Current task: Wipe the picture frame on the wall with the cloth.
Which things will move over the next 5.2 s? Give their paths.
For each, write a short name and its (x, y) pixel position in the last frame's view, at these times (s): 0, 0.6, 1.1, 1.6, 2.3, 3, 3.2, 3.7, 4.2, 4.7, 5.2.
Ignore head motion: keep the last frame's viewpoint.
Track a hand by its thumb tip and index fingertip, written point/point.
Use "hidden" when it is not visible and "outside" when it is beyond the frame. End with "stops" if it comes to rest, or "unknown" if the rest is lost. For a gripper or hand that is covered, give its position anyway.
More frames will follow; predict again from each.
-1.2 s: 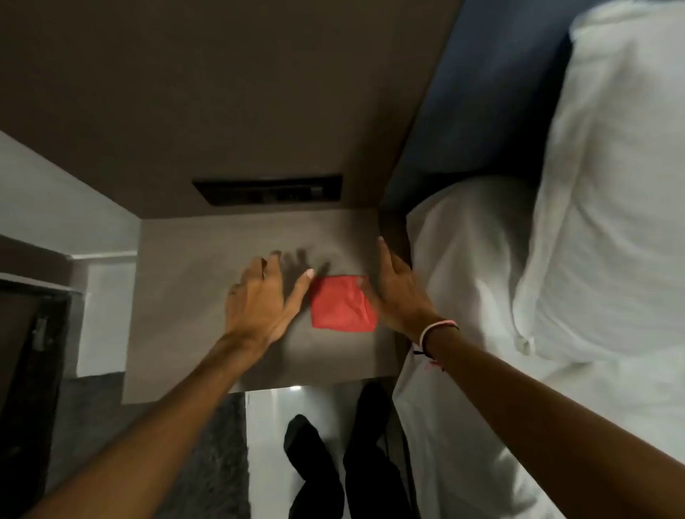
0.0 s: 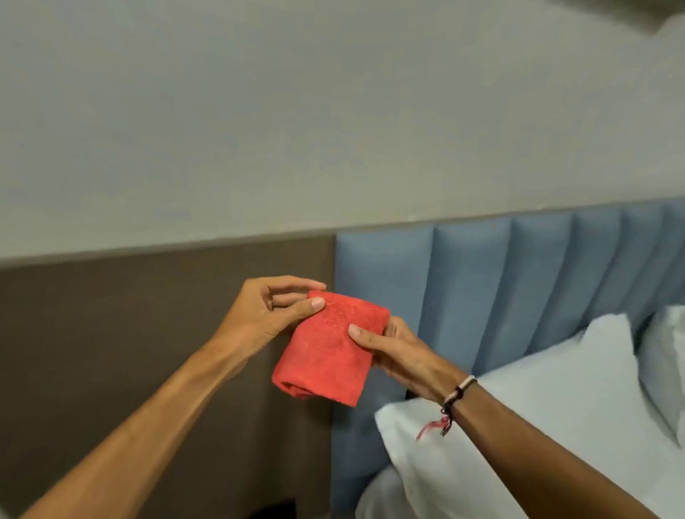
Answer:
red cloth: (330, 349) (556, 18) outside outside outside outside outside outside outside outside outside
left hand: (324, 307)/(328, 292) outside outside outside outside outside outside outside outside outside outside
right hand: (347, 332)/(334, 318) outside/(545, 3) outside outside outside outside outside outside outside outside outside

